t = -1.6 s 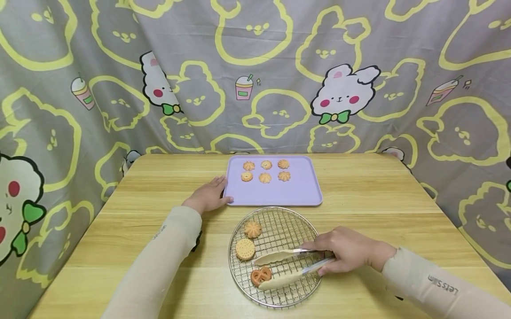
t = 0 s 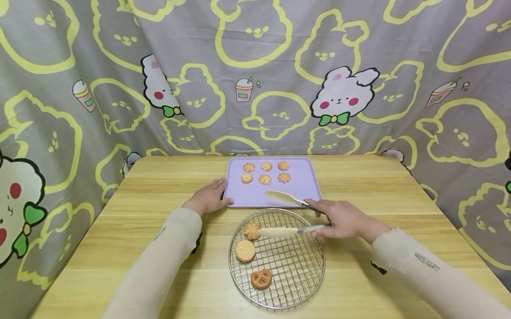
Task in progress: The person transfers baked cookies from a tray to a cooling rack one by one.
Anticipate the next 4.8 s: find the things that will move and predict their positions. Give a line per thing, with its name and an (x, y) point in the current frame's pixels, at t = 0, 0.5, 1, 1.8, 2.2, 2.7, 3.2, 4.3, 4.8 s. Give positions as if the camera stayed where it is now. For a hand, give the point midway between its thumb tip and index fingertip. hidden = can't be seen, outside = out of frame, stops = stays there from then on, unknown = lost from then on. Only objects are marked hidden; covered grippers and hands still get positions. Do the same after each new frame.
metal tongs with cream tips: (299, 216) (301, 199) (303, 191) (304, 188) (304, 186) (304, 185) (304, 186) (308, 186) (307, 193)
right hand: (310, 218) (310, 203) (311, 193) (314, 191) (313, 190) (313, 190) (313, 190) (318, 190) (319, 197)

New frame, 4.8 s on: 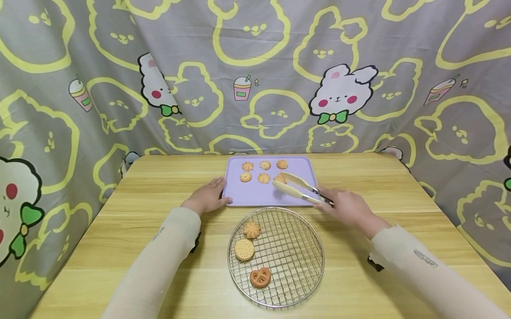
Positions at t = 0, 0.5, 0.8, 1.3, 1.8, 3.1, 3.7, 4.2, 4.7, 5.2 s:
metal tongs with cream tips: (306, 191) (305, 206) (305, 214) (304, 227) (302, 237) (300, 246) (301, 238) (297, 223) (297, 211) (297, 202)
golden flower-shaped cookie: (280, 180) (275, 194) (273, 204) (270, 223) (268, 237) (267, 251) stops
right hand: (317, 196) (316, 211) (316, 218) (316, 231) (316, 240) (313, 248) (313, 239) (307, 225) (306, 214) (306, 204)

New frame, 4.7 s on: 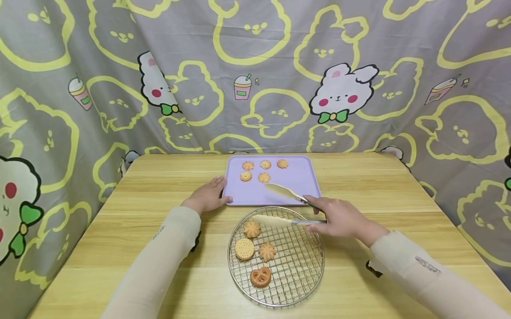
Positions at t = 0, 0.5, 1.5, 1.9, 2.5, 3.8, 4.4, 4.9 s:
metal tongs with cream tips: (298, 211) (298, 201) (293, 189) (290, 187) (287, 185) (290, 183) (297, 187) (303, 196)
pale golden flower-shaped cookie: (264, 177) (264, 177) (264, 177) (264, 177) (264, 177) (267, 175) (270, 178) (272, 187)
right hand: (306, 213) (307, 204) (299, 191) (298, 189) (294, 187) (299, 187) (309, 192) (315, 202)

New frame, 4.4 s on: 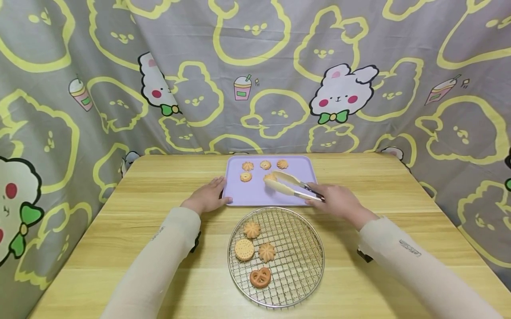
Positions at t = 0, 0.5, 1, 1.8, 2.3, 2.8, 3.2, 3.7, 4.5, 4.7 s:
metal tongs with cream tips: (297, 188) (303, 197) (309, 210) (316, 226) (321, 239) (324, 251) (326, 260) stops
pale golden flower-shaped cookie: (270, 178) (272, 187) (274, 202) (278, 222) (281, 239) (283, 257) (286, 268) (286, 273) (287, 278) (287, 278)
right hand: (308, 193) (315, 202) (321, 214) (329, 230) (333, 242) (338, 255) (340, 261) stops

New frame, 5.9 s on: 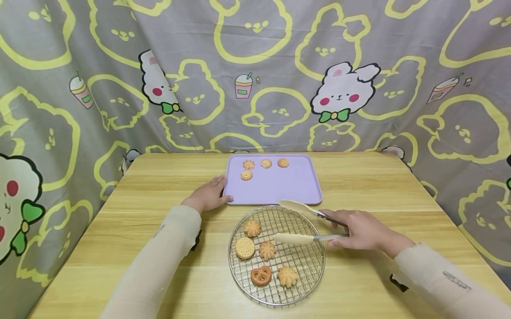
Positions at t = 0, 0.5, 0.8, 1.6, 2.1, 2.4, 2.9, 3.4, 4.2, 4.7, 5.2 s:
metal tongs with cream tips: (316, 226) (309, 210) (307, 204) (303, 183) (303, 177) (303, 175) (300, 174) (299, 173) (299, 172) (304, 172) (306, 180)
right hand: (326, 228) (318, 212) (315, 206) (312, 186) (312, 180) (310, 178) (308, 177) (307, 176) (307, 178) (312, 178) (316, 185)

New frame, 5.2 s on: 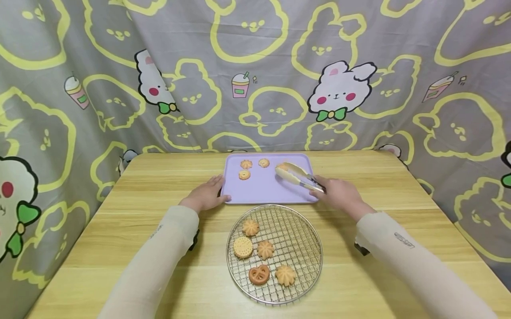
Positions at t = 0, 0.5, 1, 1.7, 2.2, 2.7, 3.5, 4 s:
metal tongs with cream tips: (303, 179) (304, 190) (309, 199) (319, 217) (323, 228) (325, 238) stops
golden swirl cookie: (283, 167) (278, 178) (278, 188) (282, 209) (285, 225) (285, 239) (286, 247) (287, 250)
right hand: (313, 184) (316, 194) (322, 203) (332, 220) (337, 232) (337, 241) stops

